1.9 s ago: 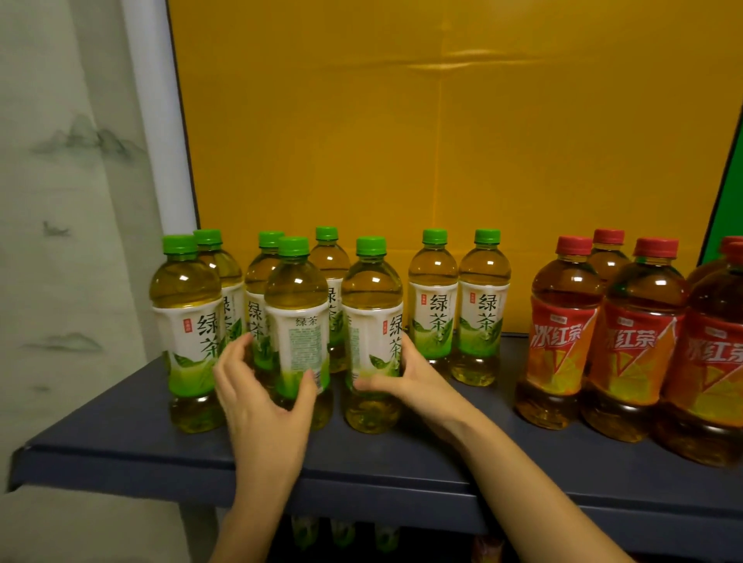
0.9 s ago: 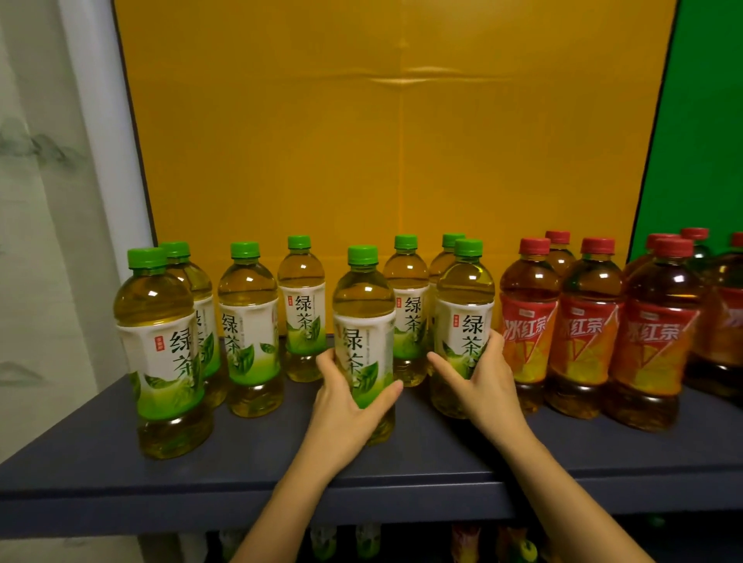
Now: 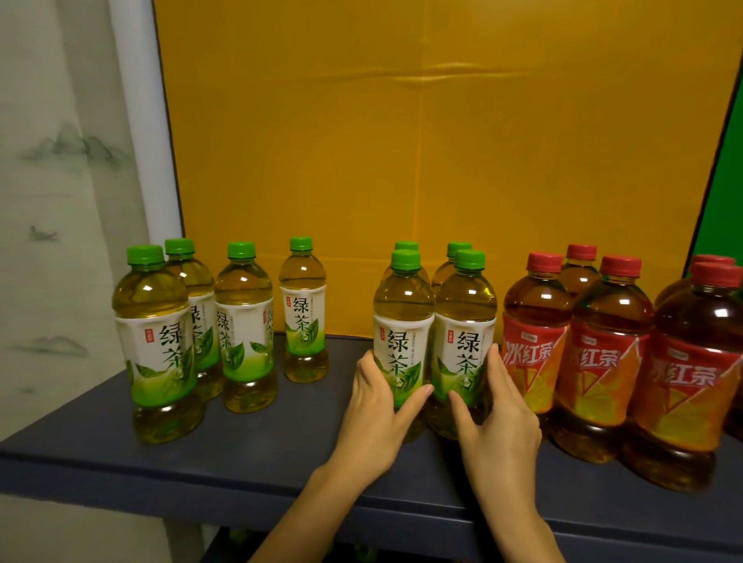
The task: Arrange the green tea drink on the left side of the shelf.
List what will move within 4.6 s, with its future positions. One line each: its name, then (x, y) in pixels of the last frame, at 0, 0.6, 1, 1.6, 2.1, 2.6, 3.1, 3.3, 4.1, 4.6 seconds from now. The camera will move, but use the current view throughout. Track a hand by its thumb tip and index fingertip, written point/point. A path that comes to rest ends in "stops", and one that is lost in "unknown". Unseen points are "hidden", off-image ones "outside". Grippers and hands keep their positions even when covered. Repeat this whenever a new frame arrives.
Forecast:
green tea bottle: (245, 329) (245, 329) (253, 323) (287, 318) (303, 316) (296, 318) stops
green tea bottle: (303, 311) (303, 311) (305, 310) (349, 318) (351, 316) (343, 319) stops
green tea bottle: (157, 345) (157, 345) (157, 345) (157, 345) (157, 345) (157, 345) (123, 341) (120, 342) (176, 345) (259, 337)
green tea bottle: (197, 319) (197, 319) (197, 319) (197, 319) (197, 319) (197, 319) (190, 321) (189, 321) (315, 341) (303, 342)
left hand: (427, 381)/(385, 346) (271, 368)/(214, 324) (275, 370)/(233, 334) (298, 358)/(270, 330) (320, 354)/(282, 325) (187, 366)/(121, 316) (161, 373)/(120, 328) (155, 376)/(125, 339) (208, 393)/(186, 340) (289, 377)/(266, 340)
right hand: (451, 394)/(493, 341) (311, 346)/(315, 308) (276, 353)/(319, 321) (321, 357)/(364, 330) (323, 357)/(369, 322) (305, 354)/(354, 302) (163, 362)/(220, 315) (159, 357)/(211, 323) (290, 369)/(346, 337) (308, 379)/(347, 334)

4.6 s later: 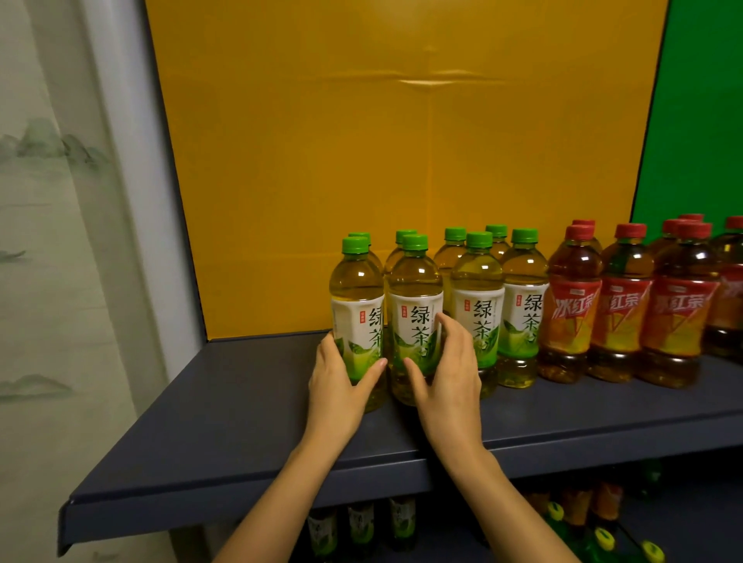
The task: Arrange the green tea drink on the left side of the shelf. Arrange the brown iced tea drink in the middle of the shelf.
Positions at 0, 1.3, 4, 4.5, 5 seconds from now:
green tea bottle: (416, 319) (436, 303) stops
red-label iced tea bottle: (665, 245) (665, 245) (665, 245) (665, 245) (661, 282)
red-label iced tea bottle: (727, 290) (727, 290) (659, 271) (649, 249) (649, 249)
red-label iced tea bottle: hidden outside (701, 268) (702, 234) (702, 234)
red-label iced tea bottle: hidden outside outside outside (728, 288)
left hand: (383, 359)/(344, 330) (616, 391)/(626, 379) (697, 287)/(645, 261) outside/(716, 290) (717, 320)/(660, 298)
right hand: (407, 356)/(440, 309) (692, 364)/(689, 347) outside outside (731, 314)/(724, 281)

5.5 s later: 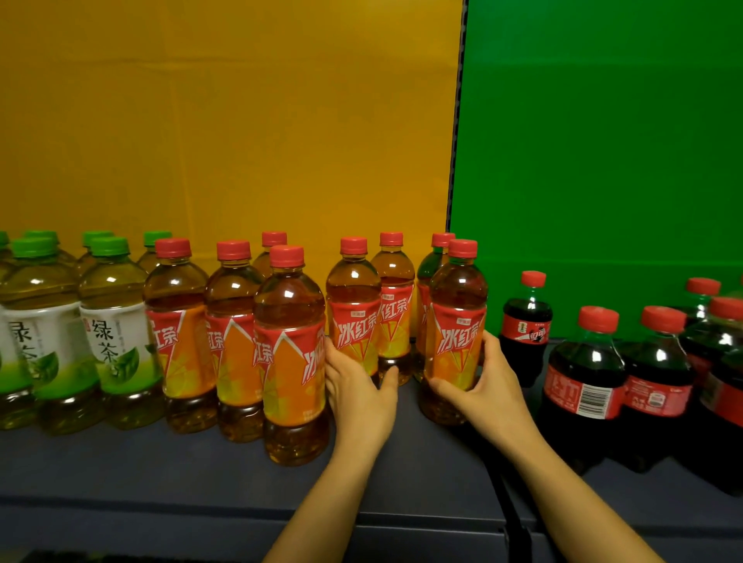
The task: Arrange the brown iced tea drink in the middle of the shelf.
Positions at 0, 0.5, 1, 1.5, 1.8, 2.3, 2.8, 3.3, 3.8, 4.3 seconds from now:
red-label iced tea bottle: (234, 342) (234, 342) (234, 342) (234, 342) (234, 342) (234, 342) (234, 342) (234, 342) (234, 342) (304, 334)
red-label iced tea bottle: (291, 355) (291, 355) (291, 355) (294, 355) (319, 345) (340, 318) (335, 307) (339, 303) (339, 258) (339, 258)
red-label iced tea bottle: (268, 262) (268, 262) (268, 262) (268, 262) (268, 262) (268, 262) (277, 299) (283, 297) (286, 254) (286, 254)
red-label iced tea bottle: (354, 322) (382, 326) (399, 329) stops
left hand: (396, 366)/(324, 330) (408, 367)/(357, 331) (432, 382)/(378, 324) (238, 359)/(216, 326) (234, 304)/(188, 261) (281, 223)/(259, 199) (266, 272)/(283, 249) (286, 273)/(287, 248) (223, 236)/(207, 236) (217, 332)/(190, 258)
right hand: (425, 380)/(461, 323) (428, 378)/(469, 323) (433, 364)/(487, 315) (264, 411)/(310, 324) (276, 398)/(320, 334) (298, 355)/(359, 313) (307, 353)/(359, 312) (309, 340)/(369, 310) (219, 360)/(271, 316) (266, 375)/(315, 331)

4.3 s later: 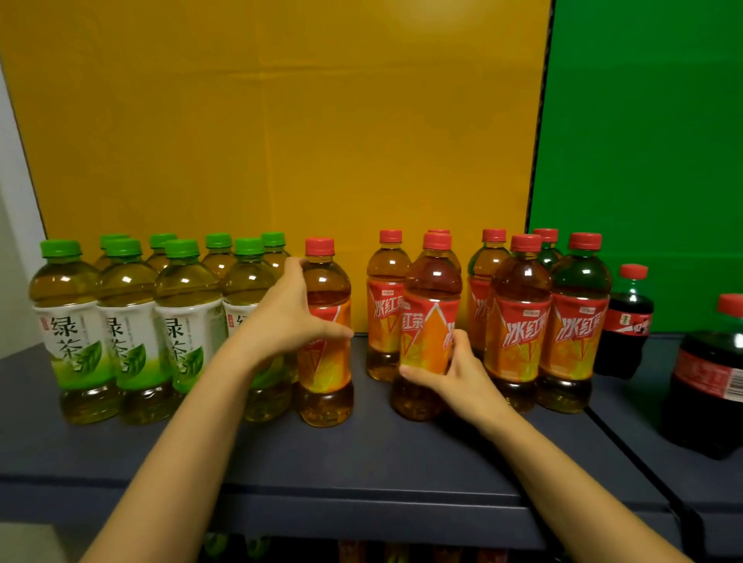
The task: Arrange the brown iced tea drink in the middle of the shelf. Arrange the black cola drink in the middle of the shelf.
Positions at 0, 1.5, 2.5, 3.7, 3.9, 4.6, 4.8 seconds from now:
red-label iced tea bottle: (323, 333) (378, 324) (389, 322) stops
red-label iced tea bottle: (428, 327) (433, 321) (445, 320) stops
small cola bottle: (625, 322) (625, 322) (625, 322) (642, 315) (642, 318) (634, 318) (641, 318)
small cola bottle: (711, 376) (711, 376) (711, 376) (674, 347) (675, 341) (660, 324) (662, 324)
left hand: (357, 325)/(317, 257) (392, 366)/(361, 323) (413, 353)/(379, 297) (636, 352)/(599, 323) (644, 350)/(590, 316) (617, 344)/(570, 317) (620, 345)/(576, 317)
right hand: (397, 367)/(428, 326) (410, 355)/(454, 320) (444, 369)/(480, 311) (651, 376)/(680, 337) (652, 366)/(687, 333) (639, 352)/(665, 329) (638, 351)/(669, 326)

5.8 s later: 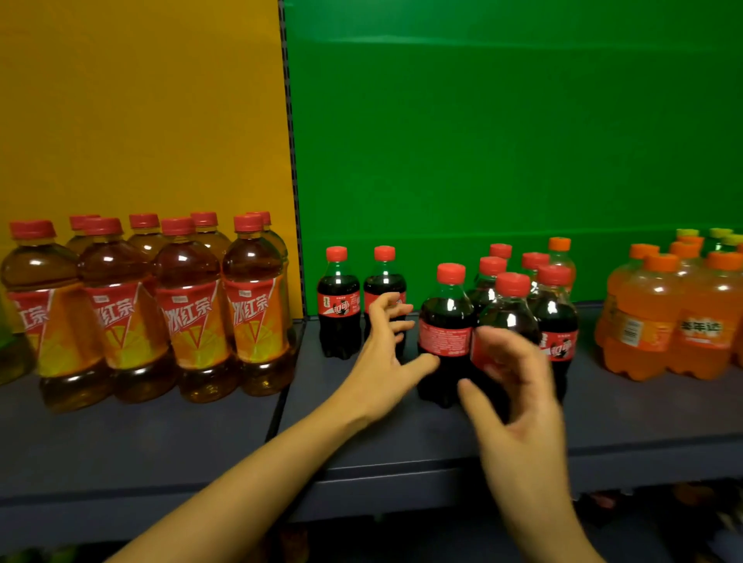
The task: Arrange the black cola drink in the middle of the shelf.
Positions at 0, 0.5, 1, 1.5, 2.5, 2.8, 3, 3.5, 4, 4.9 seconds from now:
small cola bottle: (446, 334) (426, 341) (378, 343) (348, 338) (337, 327) (338, 325) (342, 290) stops
small cola bottle: (507, 331) (501, 353) (438, 339) (410, 327) (395, 325) (390, 323) (396, 320) stops
small cola bottle: (488, 293) (488, 293) (488, 293) (488, 293) (488, 293) (488, 293) (488, 293) (488, 293) (477, 297) (442, 294)
small cola bottle: (503, 259) (503, 259) (503, 259) (503, 259) (503, 259) (503, 259) (503, 259) (503, 259) (493, 290) (474, 295)
left hand: (440, 356)/(410, 297) (433, 358)/(412, 310) (398, 376)/(365, 314) (371, 364)/(335, 313) (358, 347)/(322, 302) (360, 338)/(312, 284) (399, 333)/(386, 277) (512, 320)/(491, 260) (463, 299)/(464, 259) (437, 287)/(444, 263)
right hand: (457, 385)/(468, 328) (486, 384)/(534, 325) (420, 367)/(452, 310) (381, 357)/(420, 309) (372, 352)/(408, 306) (372, 348)/(411, 293) (401, 332)/(421, 275) (520, 227)/(508, 220) (498, 271)/(488, 267) (474, 267)/(466, 265)

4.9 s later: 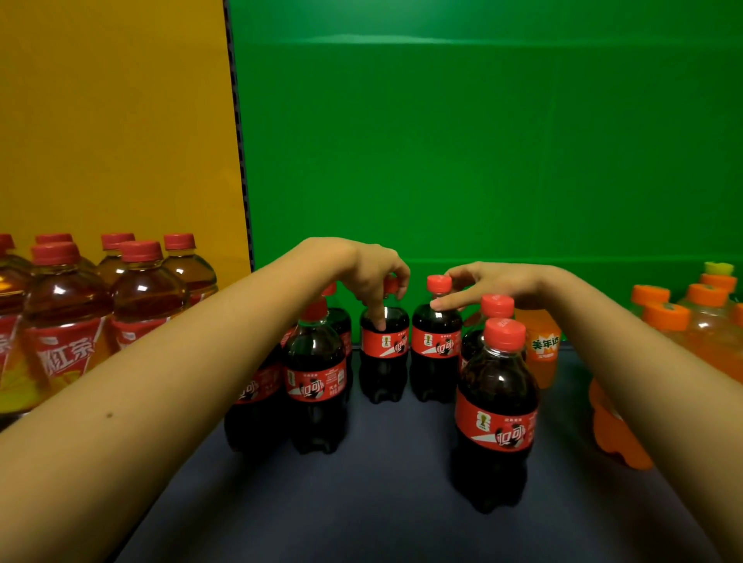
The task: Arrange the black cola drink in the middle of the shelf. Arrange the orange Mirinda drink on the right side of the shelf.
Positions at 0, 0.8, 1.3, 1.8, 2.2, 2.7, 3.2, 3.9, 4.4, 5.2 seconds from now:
small cola bottle: (384, 340) (386, 315) stops
small cola bottle: (437, 338) (430, 318) stops
small cola bottle: (482, 339) (482, 339) (481, 376) (454, 376) (436, 370) stops
small cola bottle: (496, 416) (497, 414) (413, 380) (391, 370) (376, 371) stops
orange Mirinda bottle: (539, 342) (539, 342) (539, 342) (539, 342) (539, 342) (539, 342) (539, 342) (532, 334) (528, 337) (571, 340)
orange Mirinda bottle: (633, 406) (633, 406) (633, 406) (633, 406) (633, 406) (633, 406) (670, 393) (618, 368) (573, 340) (613, 323)
left hand: (384, 328)/(398, 298) (538, 422)/(507, 336) (433, 378)/(419, 298) (415, 365)/(415, 283) (396, 366)/(402, 281) (461, 287)/(452, 280) (558, 311)/(520, 265) (545, 323)/(503, 290) (542, 324)/(497, 290) (700, 322)/(649, 258)
right hand: (430, 307)/(427, 301) (508, 342)/(482, 322) (484, 362)/(467, 320) (449, 361)/(441, 316) (434, 357)/(436, 321) (529, 322)/(532, 292) (675, 387)/(611, 325) (577, 351)/(591, 303) (560, 343)/(533, 288) (727, 337)/(707, 294)

